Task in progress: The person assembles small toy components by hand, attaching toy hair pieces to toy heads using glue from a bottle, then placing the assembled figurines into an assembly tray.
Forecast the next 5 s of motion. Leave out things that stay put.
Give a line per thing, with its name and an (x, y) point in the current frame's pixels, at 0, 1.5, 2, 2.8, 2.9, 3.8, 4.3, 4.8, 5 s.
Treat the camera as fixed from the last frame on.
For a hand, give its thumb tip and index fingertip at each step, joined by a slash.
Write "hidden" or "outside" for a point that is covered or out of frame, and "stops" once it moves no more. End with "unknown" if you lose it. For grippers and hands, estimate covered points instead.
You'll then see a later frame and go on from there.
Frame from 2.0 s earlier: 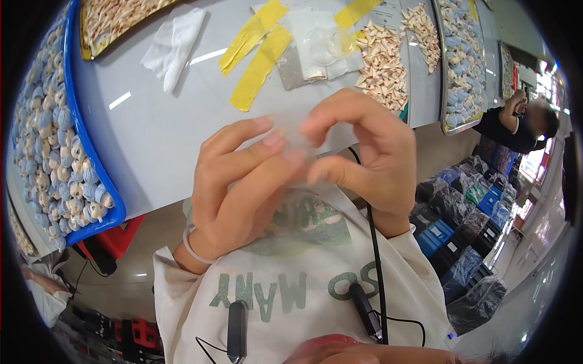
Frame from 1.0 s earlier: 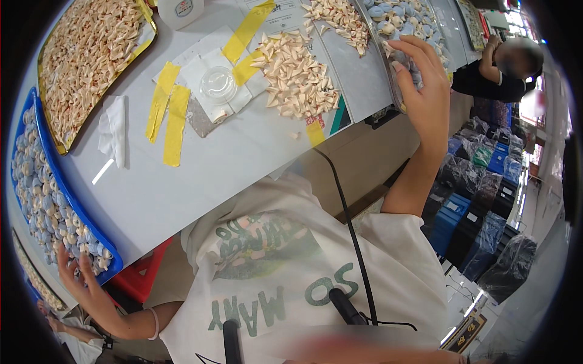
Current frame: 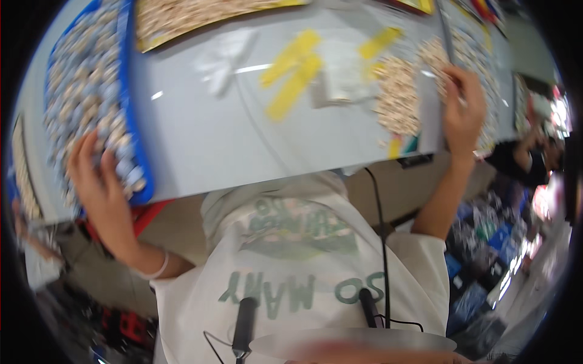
blue-haired toy head: hidden (249, 150) (269, 150) (302, 166) (305, 170) (240, 138) (257, 147) (267, 152) (276, 153)
small pointed cream toy piece: hidden (368, 75) (371, 70) (322, 175) (318, 177) (247, 147) (264, 157) (274, 161) (281, 165)
small pointed cream toy piece: (383, 143) (383, 143) (383, 143) (383, 143) (383, 143) (383, 143) (380, 135) (423, 132) (418, 137)
left hand: (105, 147)/(98, 127) (258, 182)/(249, 144) (294, 188)/(271, 134) (320, 192)/(304, 144) (320, 193)/(302, 151) (261, 165)/(225, 121) (277, 179)/(242, 131) (284, 181)/(256, 134) (288, 189)/(263, 136)
right hand: (453, 84)/(451, 76) (373, 70)/(381, 59) (378, 70)/(385, 61) (317, 186)/(333, 163) (313, 186)/(330, 165) (421, 147)/(431, 136) (388, 140)/(394, 138) (423, 136)/(429, 126) (421, 147)/(428, 138)

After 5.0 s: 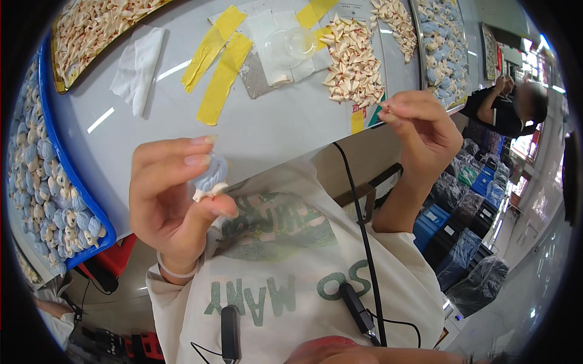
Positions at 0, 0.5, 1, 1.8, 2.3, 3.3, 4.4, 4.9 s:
blue-haired toy head: (210, 176) (189, 147) (194, 158) (197, 159) (251, 186) (267, 193) (267, 200) (293, 195)
small pointed cream toy piece: (219, 188) (167, 160) (172, 154) hidden hidden hidden hidden hidden
small pointed cream toy piece: (384, 106) (381, 71) (308, 37) (297, 44) (266, 188) (291, 197) (283, 203) hidden
left hand: (235, 213)/(190, 160) (205, 174)/(184, 127) (216, 197)/(179, 136) (192, 190)/(190, 117) (264, 232)/(231, 162) (275, 243)/(252, 166) (276, 235)/(254, 179) (300, 236)/(283, 194)
right hand: (389, 116)/(397, 106) (386, 77)/(397, 69) (335, 33)/(333, 22) (321, 45)/(326, 32) (271, 202)/(289, 167) (294, 207)/(308, 163) (278, 199)/(298, 184) (316, 223)/(292, 146)

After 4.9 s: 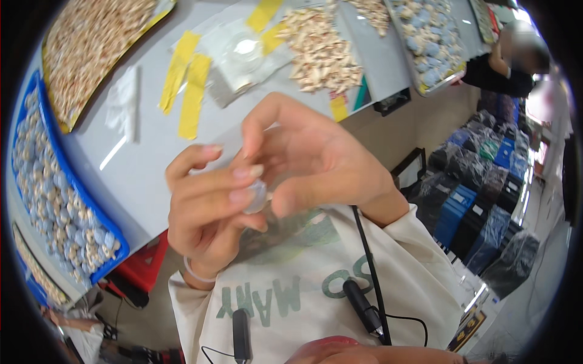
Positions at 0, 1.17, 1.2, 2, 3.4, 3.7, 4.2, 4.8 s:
blue-haired toy head: (254, 196) (414, 34) (412, 35) hidden hidden hidden hidden hidden
blue-haired toy head: hidden hidden hidden hidden (81, 258) (96, 258) (155, 200) (214, 194)
small pointed cream toy piece: hidden hidden hidden hidden (322, 24) (240, 44) (230, 48) (225, 191)
left hand: (268, 235)/(241, 196) (63, 263)/(56, 252) (64, 262)/(56, 251) (92, 241)/(80, 225) (80, 262)/(73, 255) (97, 272)/(90, 260) (162, 245)/(155, 198) (239, 221)/(203, 170)
right hand: (273, 221)/(244, 150) (420, 44)/(416, 27) (418, 45)/(413, 28) (342, 11)/(339, 2) (331, 18)/(333, 6) (254, 35)/(251, 20) (241, 35)/(238, 22) (227, 207)/(239, 176)

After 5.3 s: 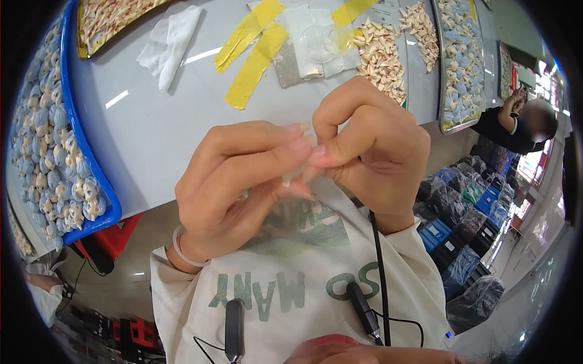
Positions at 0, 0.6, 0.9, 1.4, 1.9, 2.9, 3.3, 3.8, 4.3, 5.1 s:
blue-haired toy head: (296, 169) (274, 163) (276, 163) (264, 160) (252, 157) (237, 153) (241, 153) (246, 137) (262, 154) (276, 168)
small pointed cream toy piece: (294, 169) (289, 165) (290, 166) (278, 162) (266, 158) (242, 160) (228, 158) (221, 133) hidden hidden
small pointed cream toy piece: hidden hidden hidden hidden hidden (445, 88) (333, 40) (342, 45) (312, 161) (296, 164)
left hand: (291, 176)/(297, 148) (293, 182)/(279, 144) (295, 183)/(280, 144) unknown
right hand: (306, 171)/(329, 160) (423, 40)/(421, 32) (406, 30)/(406, 21) (426, 38)/(427, 31) (402, 32)/(405, 27) (455, 91)/(444, 83) (351, 36)/(357, 22) (353, 40)/(354, 22) (313, 174)/(332, 138) (293, 184)/(311, 150)

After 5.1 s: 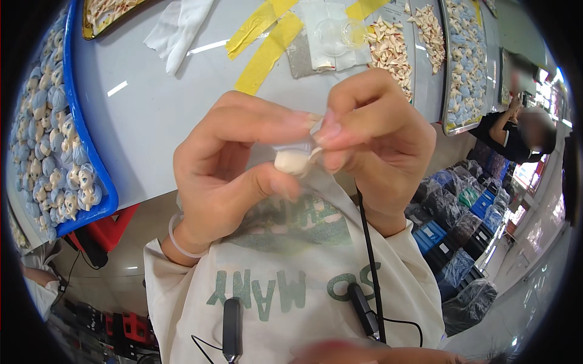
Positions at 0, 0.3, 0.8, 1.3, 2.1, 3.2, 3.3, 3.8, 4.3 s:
blue-haired toy head: (293, 157) (322, 157) (460, 94) (464, 82) hidden hidden hidden hidden hidden
blue-haired toy head: hidden hidden hidden hidden (83, 171) (203, 158) (216, 152) (251, 151) (276, 157)
small pointed cream toy piece: (315, 153) (343, 154) hidden hidden hidden hidden hidden hidden hidden
small pointed cream toy piece: hidden hidden hidden hidden hidden (360, 32) (354, 39) (366, 34) (326, 174)
left hand: (299, 195)/(290, 126) (322, 189)/(314, 139) (173, 174)/(141, 142) (67, 193)/(51, 169) (84, 175)/(73, 168) (234, 216)/(199, 143) (237, 205)/(212, 135) (257, 201)/(246, 116) (300, 193)/(281, 132)
right hand: (313, 173)/(330, 140) (333, 185)/(351, 97) (460, 97)/(463, 82) (465, 84)/(470, 74) (453, 61)/(456, 56) (373, 36)/(374, 26) (367, 34)/(372, 20) (375, 40)/(383, 28) (326, 199)/(349, 157)

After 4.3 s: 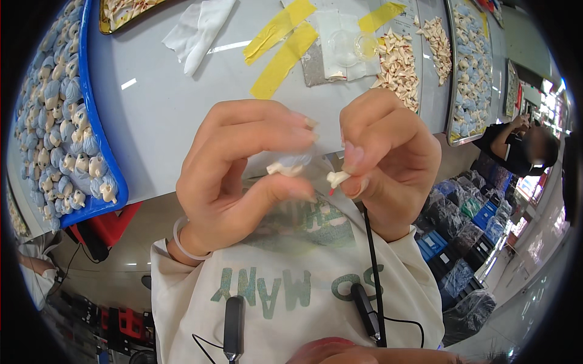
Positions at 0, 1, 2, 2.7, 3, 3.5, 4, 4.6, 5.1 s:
blue-haired toy head: (291, 161) (270, 140) (245, 130) (256, 124) (264, 132) (265, 128) (280, 137) (310, 177) (334, 178)
small pointed cream toy piece: (337, 178) (280, 151) (227, 138) (238, 124) (240, 131) hidden hidden hidden hidden
small pointed cream toy piece: hidden hidden hidden (431, 46) (418, 41) (365, 50) (340, 157) (330, 179) (339, 181)
left hand: (311, 196)/(297, 137) (296, 167)/(275, 128) (263, 146)/(248, 110) (270, 142)/(271, 104) (281, 157)/(267, 120) (281, 160)/(270, 117) (291, 191)/(275, 110) (315, 207)/(308, 160) (328, 213)/(331, 176)
right hand: (337, 202)/(359, 164) (418, 85)/(427, 70) (455, 76)/(450, 65) (433, 50)/(439, 38) (430, 43)/(435, 29) (387, 46)/(381, 37) (341, 166)/(365, 142) (330, 174)/(346, 160) (338, 171)/(358, 170)

